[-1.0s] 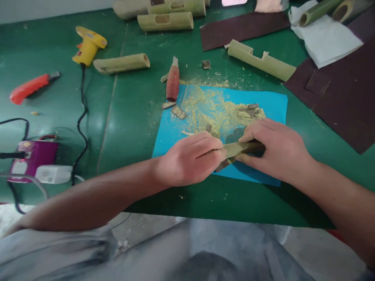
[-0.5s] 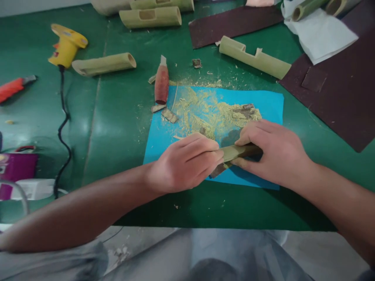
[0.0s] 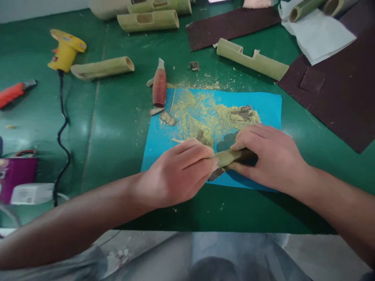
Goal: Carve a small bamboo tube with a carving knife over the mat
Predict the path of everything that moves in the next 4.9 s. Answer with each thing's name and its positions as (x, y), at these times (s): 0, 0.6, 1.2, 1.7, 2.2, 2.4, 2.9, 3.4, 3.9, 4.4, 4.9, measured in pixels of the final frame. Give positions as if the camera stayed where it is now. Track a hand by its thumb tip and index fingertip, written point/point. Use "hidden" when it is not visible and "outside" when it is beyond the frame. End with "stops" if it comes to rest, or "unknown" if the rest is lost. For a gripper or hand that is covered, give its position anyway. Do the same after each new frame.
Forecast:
small green bamboo tube: (234, 157) (235, 156) (239, 152) (234, 153) (238, 150) (234, 153) (237, 151) (238, 146) stops
small folded sandpaper piece: hidden hidden hidden hidden hidden hidden (209, 157) (197, 150) (202, 140) (206, 143) (205, 145)
left hand: (216, 162)/(215, 172) (216, 162)/(213, 171) (222, 162)/(214, 171) (220, 159)/(215, 168) (220, 158)/(214, 167) (218, 159)/(215, 167) (219, 153)/(224, 154) (210, 147)/(214, 148) (215, 138)/(219, 135) (219, 139)/(222, 139) (218, 139)/(222, 141)
right hand: (230, 158)/(238, 155) (231, 158)/(237, 154) (232, 157)/(237, 153) (231, 156)/(236, 152) (236, 155)/(233, 152) (234, 156)/(233, 153) (236, 154)/(232, 149) (245, 150)/(244, 147) (241, 148)/(245, 146) (239, 151)/(242, 148) (238, 151)/(238, 148)

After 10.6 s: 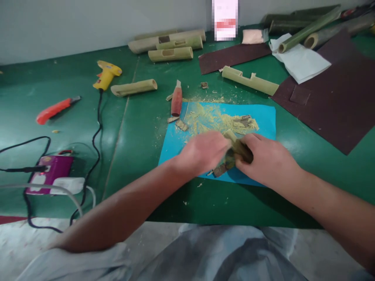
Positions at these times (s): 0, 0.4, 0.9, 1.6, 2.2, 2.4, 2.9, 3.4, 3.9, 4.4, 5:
left hand: (230, 145)/(223, 153) (227, 142)/(224, 146) (229, 144)/(225, 150) (230, 146)/(226, 151) (226, 140)/(225, 143) stops

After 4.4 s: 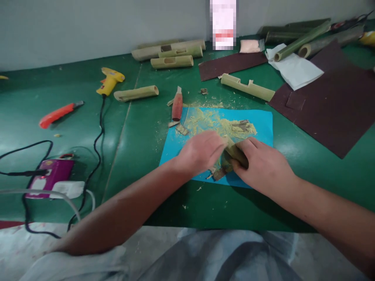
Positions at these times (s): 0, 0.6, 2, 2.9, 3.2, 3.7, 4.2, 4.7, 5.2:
small green bamboo tube: (236, 152) (236, 152) (236, 150) (236, 152) (235, 151) (236, 152) (238, 150) (243, 140) (244, 141)
small folded sandpaper piece: hidden (215, 147) (213, 144) (216, 148) (211, 143) (213, 146) (210, 143) (210, 140) (208, 140)
left hand: (228, 146)/(223, 151) (227, 145)/(224, 150) (226, 146)/(223, 150) (226, 145)/(224, 149) (223, 142)/(221, 146) (225, 146)/(222, 150) (218, 138)/(221, 138) (218, 137)/(221, 136) (217, 135)/(220, 135)
right hand: (237, 158)/(239, 157) (237, 158)/(239, 156) (238, 157)/(240, 157) (237, 158)/(239, 157) (237, 158)/(239, 158) (237, 159)/(239, 158) (240, 154)/(241, 152) (249, 141)/(247, 139) (248, 145)/(247, 143)

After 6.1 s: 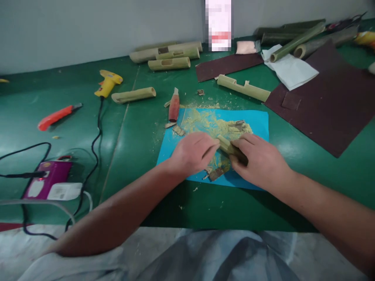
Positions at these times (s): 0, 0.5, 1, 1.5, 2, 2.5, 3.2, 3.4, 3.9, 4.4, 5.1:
small green bamboo tube: (233, 150) (233, 147) (231, 150) (230, 152) (231, 151) (232, 152) (232, 157) stops
small folded sandpaper piece: (208, 150) (204, 141) (201, 142) (206, 145) (205, 147) (206, 150) hidden hidden hidden hidden hidden
left hand: (219, 147)/(218, 149) (212, 136)/(216, 134) (213, 139)/(214, 140) (217, 145)/(218, 144) (216, 148)/(219, 146) (218, 149)/(221, 150) (220, 162)/(224, 164) (219, 160)/(223, 159) (216, 159)/(222, 161) (218, 160)/(223, 163) (218, 162)/(224, 165)
right hand: (235, 154)/(232, 154) (240, 147)/(238, 149) (236, 154)/(234, 151) (234, 155)/(233, 150) (230, 154)/(232, 149) (229, 156)/(232, 151) (230, 161)/(234, 156) stops

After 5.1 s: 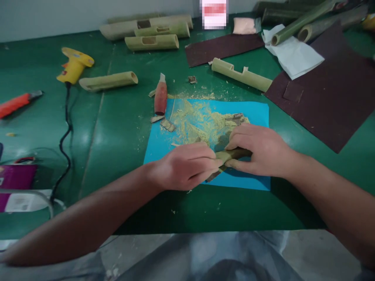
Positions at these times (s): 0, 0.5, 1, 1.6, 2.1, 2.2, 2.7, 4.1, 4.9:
small green bamboo tube: (231, 155) (232, 154) (232, 143) (230, 140) (230, 140) (229, 140) (227, 144) stops
small folded sandpaper piece: hidden hidden (197, 142) (196, 139) (196, 135) (194, 134) (195, 143) (195, 152) (197, 141)
left hand: (214, 161)/(221, 164) (213, 156)/(219, 155) (207, 136)/(214, 133) (207, 133)/(213, 130) (206, 131)/(212, 129) (204, 130)/(211, 129) (210, 140)/(213, 140) (206, 145)/(215, 146) (211, 142)/(211, 143)
right hand: (226, 160)/(231, 155) (242, 154)/(236, 154) (241, 140)/(237, 141) (238, 140)/(235, 140) (237, 139)/(233, 138) (238, 138)/(233, 138) (234, 147)/(226, 141) (229, 150)/(230, 149) (223, 149)/(223, 145)

